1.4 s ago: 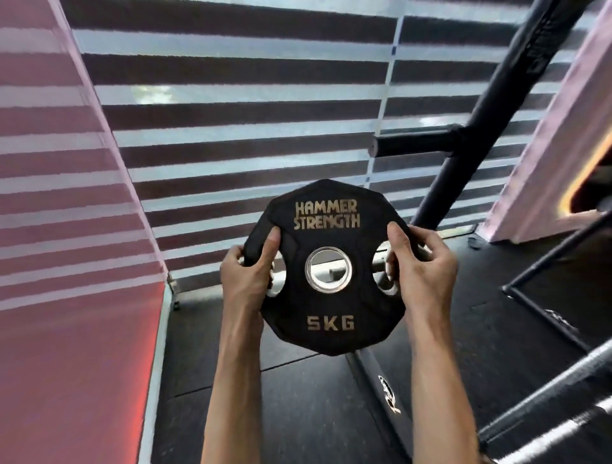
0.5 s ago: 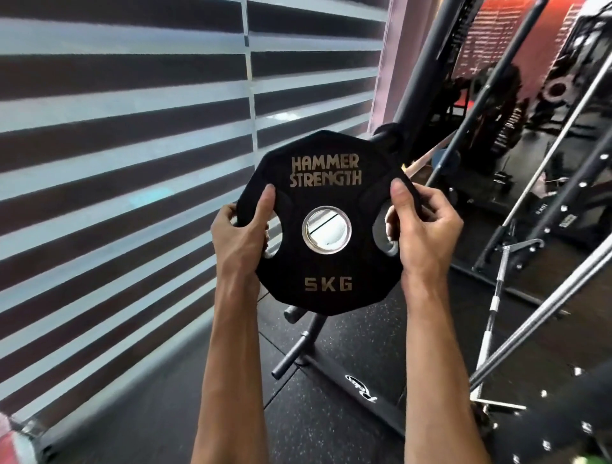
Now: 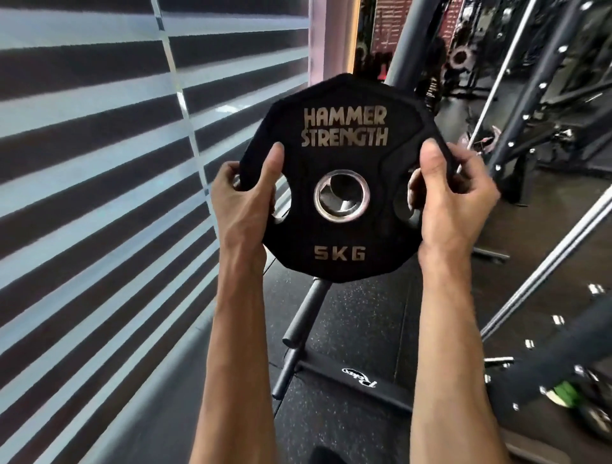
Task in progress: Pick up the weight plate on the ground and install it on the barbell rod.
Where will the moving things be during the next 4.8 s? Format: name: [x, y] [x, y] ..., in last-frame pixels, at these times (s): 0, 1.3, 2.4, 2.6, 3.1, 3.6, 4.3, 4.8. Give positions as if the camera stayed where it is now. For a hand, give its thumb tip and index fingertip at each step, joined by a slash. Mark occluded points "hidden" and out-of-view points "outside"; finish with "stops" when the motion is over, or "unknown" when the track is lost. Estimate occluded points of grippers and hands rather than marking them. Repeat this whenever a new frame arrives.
black 5 kg weight plate: [341, 187] [374, 130] [385, 131] stops
left hand: [280, 142]/[268, 158] [336, 107]/[330, 115] [448, 310]/[454, 324] [578, 389]/[587, 408] outside outside outside outside
right hand: [429, 141]/[430, 149] [440, 119]/[446, 113] [510, 322]/[499, 339] outside outside outside outside outside

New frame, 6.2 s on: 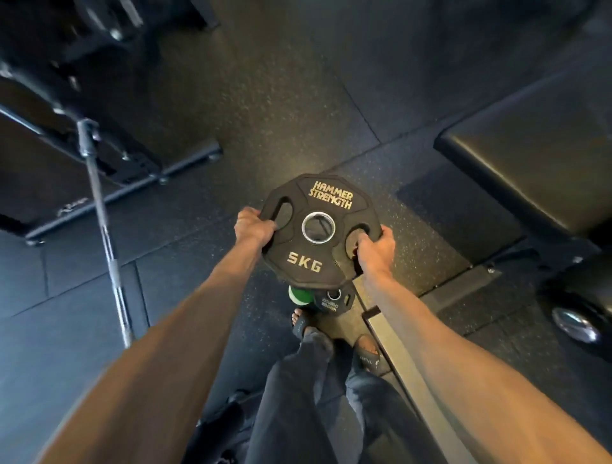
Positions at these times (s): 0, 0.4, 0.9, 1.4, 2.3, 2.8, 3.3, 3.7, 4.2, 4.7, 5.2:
black 5 kg weight plate: [318, 229] [254, 266] outside hidden hidden hidden hidden hidden hidden hidden hidden
left hand: [274, 226]/[257, 218] [180, 288]/[169, 289] outside unknown
right hand: [358, 234]/[368, 226] [327, 253]/[335, 224] outside unknown

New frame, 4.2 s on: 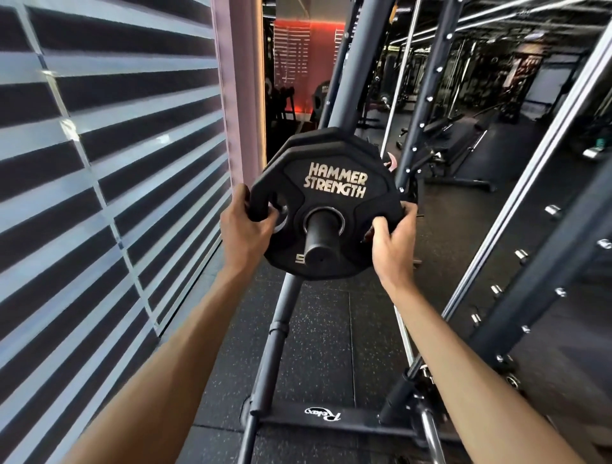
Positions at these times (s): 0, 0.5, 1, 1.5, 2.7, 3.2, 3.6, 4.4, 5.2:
black 5 kg weight plate: [324, 216] [325, 214] [333, 202] stops
black 5 kg weight plate: [493, 353] [493, 353] [493, 353] [493, 353] [493, 353] [493, 353] [493, 353] [495, 354] [544, 299]
left hand: [273, 210]/[258, 208] [278, 204]/[268, 197] [355, 328]/[350, 342] outside [589, 337]/[590, 341] [558, 313]/[560, 316] [513, 319]/[510, 322] [489, 342]/[486, 336] [534, 286]/[522, 281]
right hand: [382, 222]/[388, 211] [375, 224]/[385, 210] [428, 350]/[430, 350] outside outside [586, 333]/[586, 332] [534, 344]/[531, 342] [503, 364]/[513, 373] [567, 309]/[574, 313]

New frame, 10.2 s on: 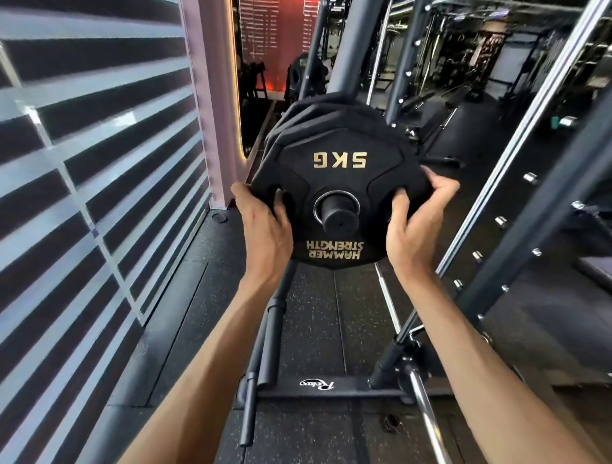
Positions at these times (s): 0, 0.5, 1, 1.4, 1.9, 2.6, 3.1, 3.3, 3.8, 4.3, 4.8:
black 2.5 kg weight plate: [481, 341] [481, 341] [481, 341] [481, 341] [481, 341] [481, 341] [481, 341] [481, 341] [482, 341] [487, 341] [520, 300]
left hand: [275, 194]/[263, 193] [277, 193]/[262, 193] [333, 297]/[326, 298] [473, 394]/[469, 399] [586, 425]/[578, 431] [560, 338]/[553, 343] [524, 310]/[522, 316] [507, 322]/[502, 330] [480, 342]/[471, 349] [483, 340]/[479, 344] [514, 297]/[508, 299]
right hand: [403, 192]/[420, 178] [396, 185]/[412, 173] [407, 293]/[416, 276] [521, 416]/[522, 405] outside [603, 359]/[610, 358] [547, 318]/[545, 322] [526, 321]/[525, 325] [486, 334]/[488, 331] [491, 332]/[494, 333] [532, 293]/[535, 295]

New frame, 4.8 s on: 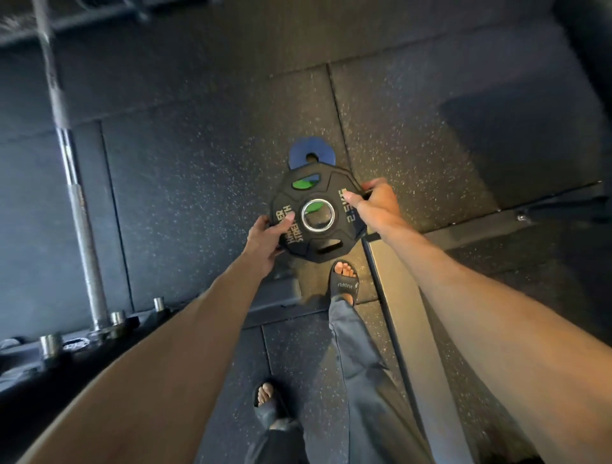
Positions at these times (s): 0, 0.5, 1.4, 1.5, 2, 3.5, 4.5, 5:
black 2.5 kg weight plate: [318, 214] [213, 383] hidden hidden hidden hidden hidden hidden
left hand: [293, 218]/[286, 220] [98, 463]/[110, 410] unknown
right hand: [345, 194]/[360, 191] [264, 433]/[334, 404] unknown

